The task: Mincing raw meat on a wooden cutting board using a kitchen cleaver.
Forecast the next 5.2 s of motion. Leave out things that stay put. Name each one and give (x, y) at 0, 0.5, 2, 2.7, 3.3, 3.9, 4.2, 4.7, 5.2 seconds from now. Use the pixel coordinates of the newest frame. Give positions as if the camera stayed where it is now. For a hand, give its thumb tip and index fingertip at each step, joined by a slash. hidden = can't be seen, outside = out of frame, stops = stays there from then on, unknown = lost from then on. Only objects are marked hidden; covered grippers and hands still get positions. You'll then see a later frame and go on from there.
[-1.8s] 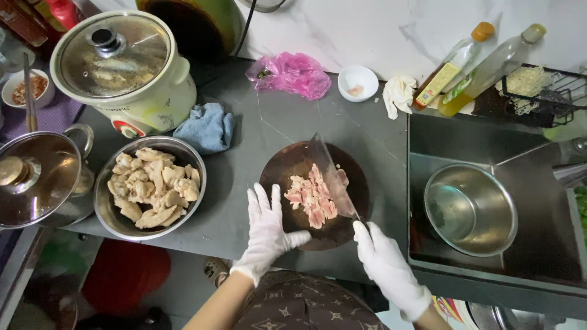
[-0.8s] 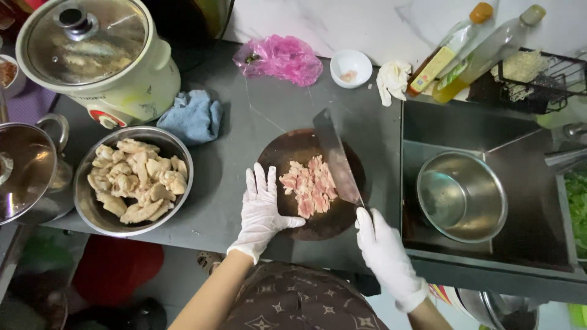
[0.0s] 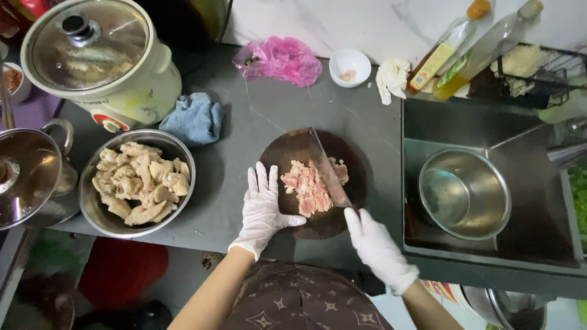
steel kitchen cleaver: (330, 171) (326, 170) (308, 174) (302, 189) (299, 190) (315, 172) (327, 167) (337, 170) (322, 177)
left hand: (302, 224)/(272, 167) (302, 224)/(272, 167) (298, 235)/(257, 188) stops
right hand: (350, 215)/(353, 230) (348, 222)/(349, 232) (343, 232)/(342, 235) (329, 240)/(335, 246) (326, 241)/(332, 246) (342, 226)/(343, 234) (352, 223)/(349, 231) (362, 210)/(364, 232) (341, 226)/(346, 233)

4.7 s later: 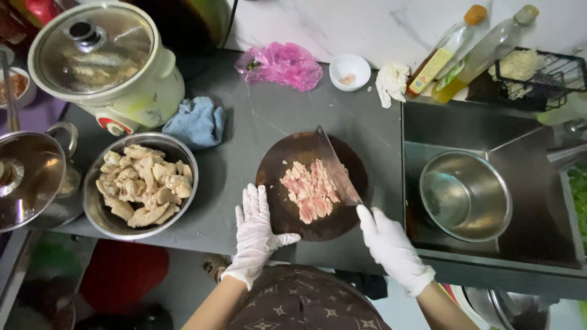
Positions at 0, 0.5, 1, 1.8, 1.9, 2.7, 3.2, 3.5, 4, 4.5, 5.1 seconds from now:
steel kitchen cleaver: (338, 171) (324, 178) (325, 174) (308, 196) (309, 185) (366, 166) (327, 182) (319, 182) (316, 181) (319, 182) (304, 173)
pile of raw minced meat: (313, 189) (313, 189) (313, 189) (313, 189) (313, 189) (313, 189) (304, 192) stops
left hand: (296, 241)/(260, 187) (296, 239)/(260, 186) (296, 241)/(259, 187) (295, 243)/(260, 187) (295, 243)/(259, 187) (297, 243)/(261, 187) (297, 242)/(261, 190) (298, 242)/(260, 188) (277, 218)/(283, 197) (283, 201)/(292, 182) (279, 217)/(275, 204)
right hand: (363, 211)/(366, 233) (342, 227)/(348, 235) (349, 222)/(348, 239) (336, 238)/(341, 252) (343, 235)/(349, 244) (390, 215)/(381, 232) (357, 229)/(352, 243) (336, 228)/(339, 238) (342, 224)/(340, 243) (340, 226)/(340, 240) (334, 229)/(332, 235)

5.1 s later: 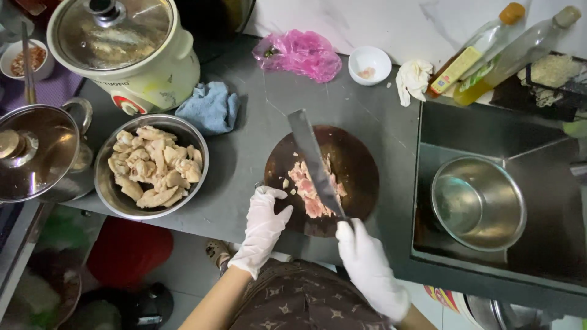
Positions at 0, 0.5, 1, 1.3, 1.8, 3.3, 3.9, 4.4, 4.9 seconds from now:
steel kitchen cleaver: (317, 169) (326, 182) (331, 174) (341, 164) (334, 174) (316, 170) (331, 166) (333, 180) (348, 167)
left hand: (288, 211)/(284, 198) (280, 199)/(275, 187) (228, 143)/(230, 148) (230, 146)/(228, 144) (226, 142)/(224, 142) (300, 224)/(284, 181) stops
right hand: (344, 227)/(340, 233) (349, 231)/(351, 243) (351, 230)/(353, 236) (356, 223)/(363, 221) (359, 219)/(353, 241) (340, 227)/(342, 231) (356, 229)/(352, 233) (360, 226)/(353, 240) (371, 226)/(366, 236)

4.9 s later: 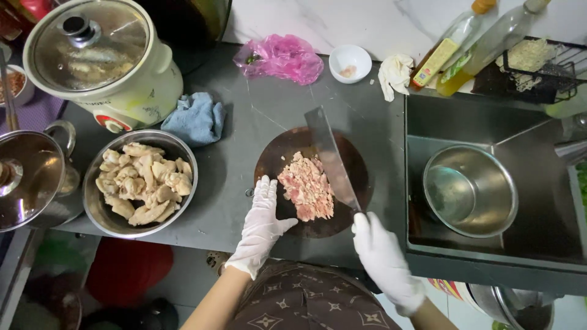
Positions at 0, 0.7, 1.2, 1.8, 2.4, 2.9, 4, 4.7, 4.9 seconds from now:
steel kitchen cleaver: (334, 163) (331, 175) (329, 165) (303, 181) (302, 184) (312, 168) (315, 178) (304, 223) (309, 207)
left hand: (293, 222)/(274, 181) (292, 223)/(274, 180) (291, 222)/(275, 181) (298, 229)/(263, 185) (297, 234)/(262, 184) (297, 234)/(261, 183) (295, 235)/(261, 185) (290, 235)/(257, 188) (296, 237)/(267, 187)
right hand: (360, 220)/(357, 230) (355, 219)/(357, 228) (361, 213)/(356, 233) (334, 224)/(336, 239) (334, 225)/(337, 243) (340, 223)/(340, 230) (344, 217)/(340, 241) (355, 274)/(365, 266) (355, 248)/(358, 247)

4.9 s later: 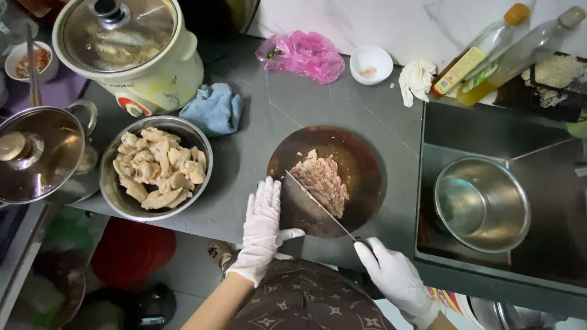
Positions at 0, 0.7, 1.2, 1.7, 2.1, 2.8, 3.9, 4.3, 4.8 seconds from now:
steel kitchen cleaver: (317, 207) (352, 142) (339, 156) (347, 156) (353, 164) (348, 163) (376, 155) (345, 170) (332, 154)
round wooden cutting board: (324, 181) (323, 163) stops
left hand: (302, 236)/(276, 184) (326, 219)/(331, 209) (307, 218)/(301, 200) (306, 217)/(300, 201) stops
right hand: (362, 251)/(365, 250) (358, 211)/(352, 211) (358, 198)/(353, 219) (357, 208)/(361, 216) (367, 211)/(362, 231) (367, 212)/(366, 227) (386, 209)/(382, 226) (361, 220)/(356, 225) (356, 209)/(349, 223)

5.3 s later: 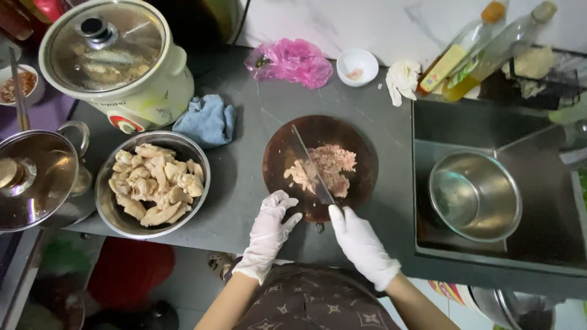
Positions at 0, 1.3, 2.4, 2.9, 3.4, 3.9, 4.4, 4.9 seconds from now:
steel kitchen cleaver: (313, 170) (315, 171) (305, 188) (303, 181) (314, 160) (315, 146) (307, 165) (308, 152)
small white bowl: (357, 68) (357, 68) (357, 68) (352, 80) (349, 85) stops
left hand: (298, 219)/(295, 203) (297, 220)/(293, 205) (316, 218)/(328, 223) (315, 211)/(328, 216) (305, 203)/(293, 190) (302, 217)/(270, 185) stops
right hand: (334, 211)/(338, 225) (339, 211)/(337, 232) (355, 106)/(357, 92) (358, 113)/(358, 93) (333, 208)/(328, 216) (342, 200)/(333, 223) (330, 201)/(332, 230) (338, 203)/(334, 229)

